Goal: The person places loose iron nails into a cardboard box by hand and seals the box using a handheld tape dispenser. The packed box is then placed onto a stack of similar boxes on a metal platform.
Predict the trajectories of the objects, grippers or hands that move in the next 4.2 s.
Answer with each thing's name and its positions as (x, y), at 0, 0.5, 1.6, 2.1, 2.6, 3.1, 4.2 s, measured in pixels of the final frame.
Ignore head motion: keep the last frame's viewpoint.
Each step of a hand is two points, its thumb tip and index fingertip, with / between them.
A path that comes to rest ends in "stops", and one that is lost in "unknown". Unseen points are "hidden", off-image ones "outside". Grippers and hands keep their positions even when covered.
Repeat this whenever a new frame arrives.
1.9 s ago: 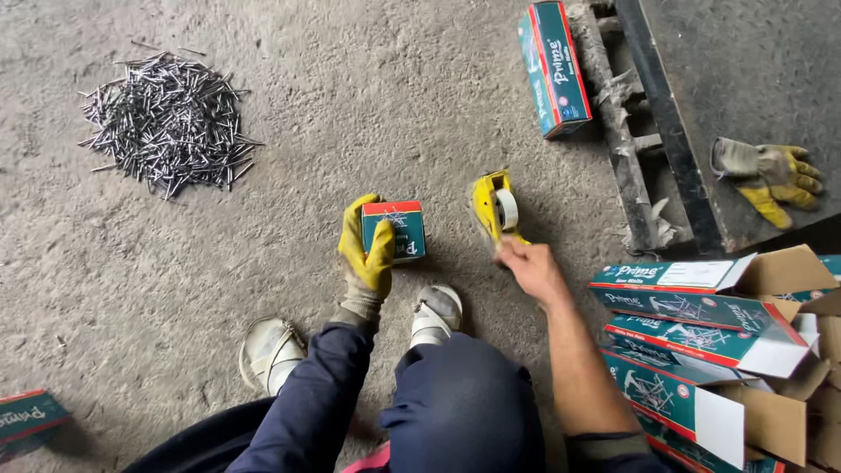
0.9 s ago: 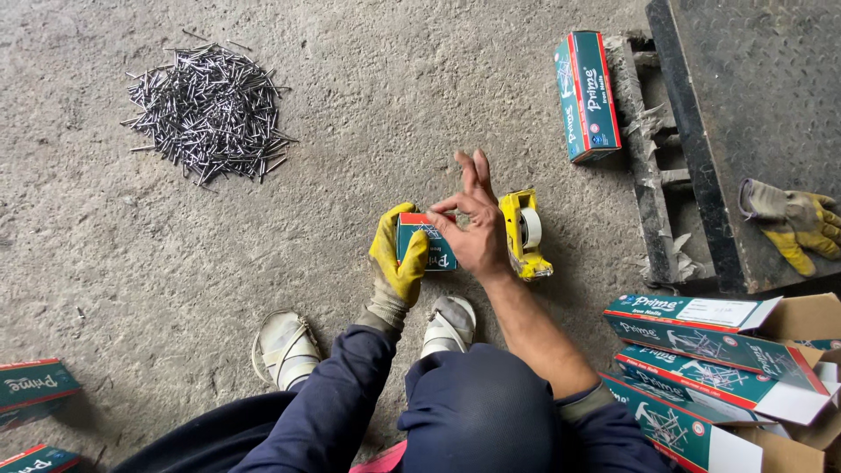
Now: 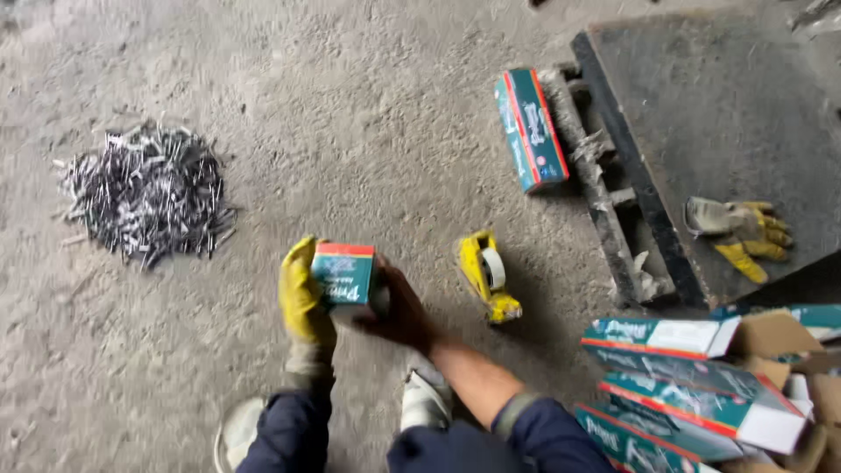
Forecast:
teal Prime nail box: (348, 280) (476, 97) (502, 125) (510, 145) stops
teal Prime nail box: (664, 348) (664, 348) (664, 348) (664, 348) (695, 371) (450, 288) (410, 297)
left hand: (308, 271)/(320, 248) (315, 263)/(316, 255) (319, 271)/(313, 263) (327, 282)/(317, 274) (334, 272)/(342, 266) (485, 337)/(446, 241) (388, 280)/(387, 267)
right hand: (359, 324)/(384, 253) (471, 130)/(500, 78) (490, 185)/(518, 162) (685, 370)/(764, 338) (767, 381)/(784, 374) (466, 337)/(472, 339) (379, 343)/(415, 275)

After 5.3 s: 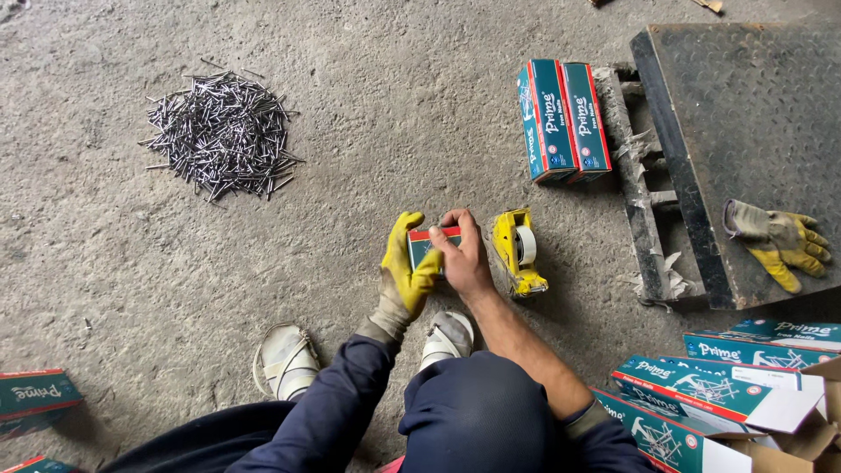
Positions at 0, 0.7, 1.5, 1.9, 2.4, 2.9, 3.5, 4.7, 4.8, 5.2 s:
teal Prime nail box: (434, 250) (433, 260) (424, 262) (425, 259) (427, 259) (431, 258) (432, 259) (398, 233) (384, 221) (465, 108)
left hand: (435, 253)/(415, 218) (426, 257)/(420, 237) (423, 255)/(416, 236) (422, 253)/(416, 232) (424, 253)/(417, 232) (426, 252)/(419, 231) (426, 252)/(404, 216) (373, 203)/(368, 184) (352, 195)/(339, 177) (327, 216)/(327, 208)
right hand: (430, 231)/(441, 229) (531, 212)/(532, 213) (531, 270)/(532, 276) (522, 295)/(519, 305) (519, 297)/(516, 304) (492, 247)/(482, 251) (429, 234)/(461, 188) (392, 278)/(418, 213) (383, 268)/(412, 206) (449, 130)/(486, 87)

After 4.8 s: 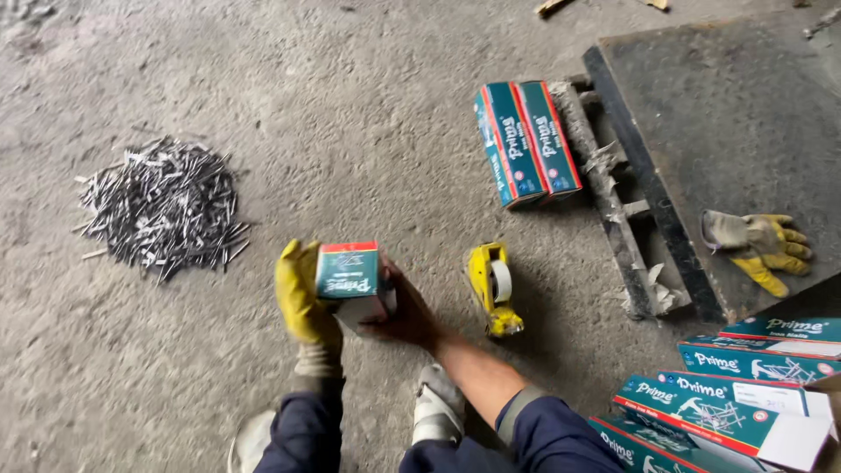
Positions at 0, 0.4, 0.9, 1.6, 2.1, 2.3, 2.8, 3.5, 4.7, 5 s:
teal Prime nail box: (352, 279) (425, 137) (476, 139) (476, 148) stops
teal Prime nail box: (644, 453) (644, 453) (644, 453) (644, 453) (644, 453) outside (538, 388) (416, 283) (425, 294) (410, 300)
left hand: (311, 264)/(294, 242) (290, 278)/(291, 267) (299, 273)/(298, 266) (307, 286)/(307, 274) (317, 297)/(315, 285) (319, 293)/(318, 282) (453, 362)/(426, 277) (393, 277)/(393, 267) (420, 335)/(440, 275) (411, 304)/(422, 273)
right hand: (359, 329)/(381, 256) (412, 164)/(444, 116) (460, 161)/(493, 132) (506, 300)/(514, 283) (704, 469)/outside outside (597, 413)/(598, 409) (402, 336)/(436, 277) (456, 236)/(443, 239) (435, 240)/(427, 237)

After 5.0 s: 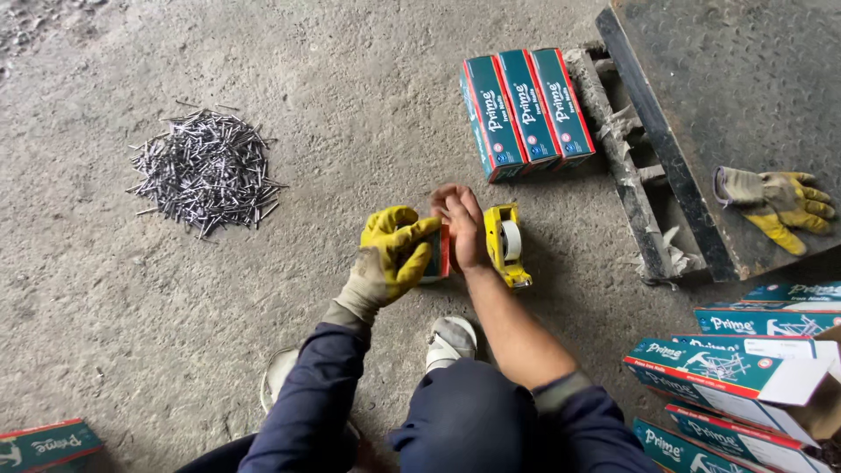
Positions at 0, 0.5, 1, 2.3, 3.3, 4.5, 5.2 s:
teal Prime nail box: (427, 252) (420, 254) (419, 254) (413, 263) (418, 262) (422, 265) (365, 242)
left hand: (426, 249)/(436, 220) (410, 242)/(407, 227) (405, 245)/(402, 229) (402, 255)/(397, 237) (405, 253)/(399, 234) (399, 252)/(401, 237) (313, 218)/(329, 203)
right hand: (450, 195)/(443, 194) (427, 204)/(413, 198) (488, 166)/(467, 162) (521, 292)/(517, 303) (478, 252)/(466, 247) (416, 258)/(418, 237) (380, 288)/(399, 228)

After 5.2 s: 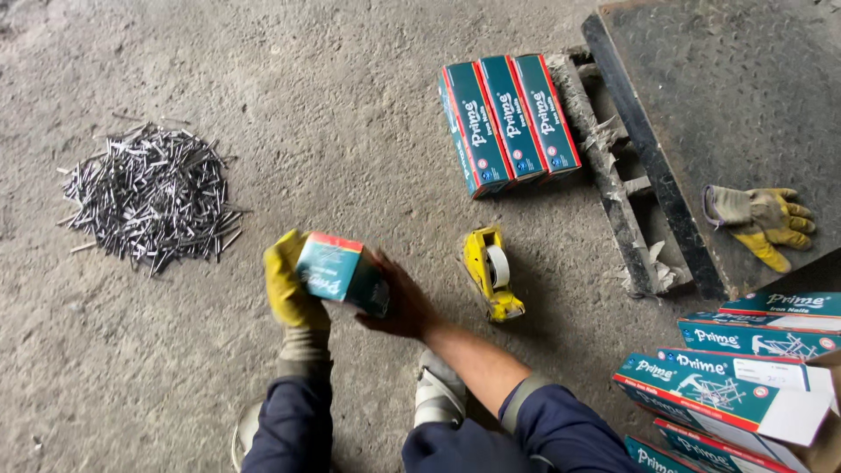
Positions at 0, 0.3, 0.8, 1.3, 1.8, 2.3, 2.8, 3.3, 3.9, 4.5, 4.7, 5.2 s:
teal Prime nail box: (342, 273) (334, 206) (433, 127) (434, 128) (436, 137) stops
teal Prime nail box: (716, 398) (716, 398) (716, 398) (716, 398) (716, 398) (709, 395) (633, 386) (408, 288) (396, 288) (385, 280) (390, 284) (389, 286)
left hand: (279, 252)/(298, 231) (252, 286)/(266, 269) (283, 275)/(293, 265) (289, 274)/(297, 264) (300, 286)/(306, 277) (297, 287)/(306, 273) (366, 288)/(346, 252) (362, 281)/(370, 253) (368, 272)/(365, 252) (346, 262)/(366, 246) (357, 259)/(377, 250) (386, 289)/(385, 272)
right hand: (359, 317)/(378, 252) (334, 229)/(356, 182) (418, 138)/(447, 101) (418, 173)/(454, 135) (681, 350)/(780, 341) (747, 385)/(783, 410) (713, 383)/(735, 388) (446, 324)/(431, 327) (381, 316)/(401, 255) (408, 274)/(399, 270) (394, 268)/(417, 259) (414, 250)/(412, 230)

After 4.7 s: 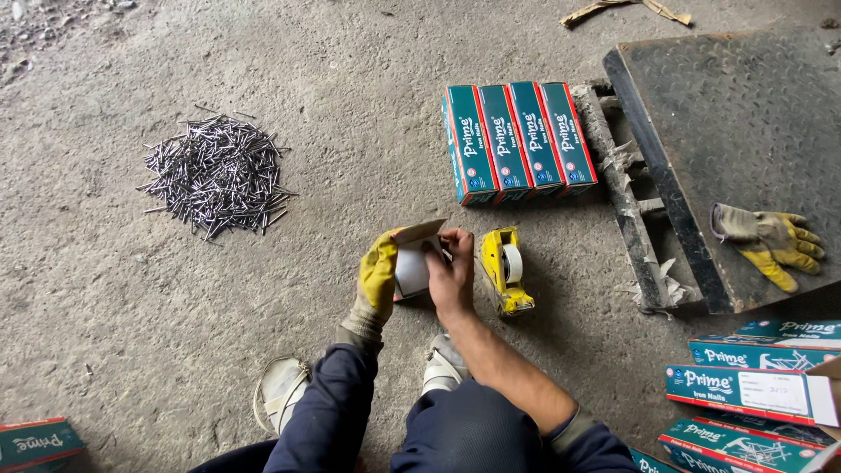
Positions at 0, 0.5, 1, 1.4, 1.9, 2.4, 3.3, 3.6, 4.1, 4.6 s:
teal Prime nail box: (417, 263) (416, 263) (409, 258) (407, 274) (414, 277) (411, 282) stops
left hand: (392, 233)/(409, 230) (415, 259)/(416, 245) (395, 253)/(375, 229) (398, 266)/(396, 238) (405, 278)/(395, 252) (405, 284)/(394, 254) stops
right hand: (422, 245)/(443, 239) (442, 231)/(441, 214) (426, 243)/(427, 230) (427, 213)/(411, 220) (448, 198)/(413, 189) (511, 286)/(514, 294) (519, 314)/(513, 323) (515, 314)/(509, 322) (513, 314)/(511, 314) (489, 275)/(480, 261)

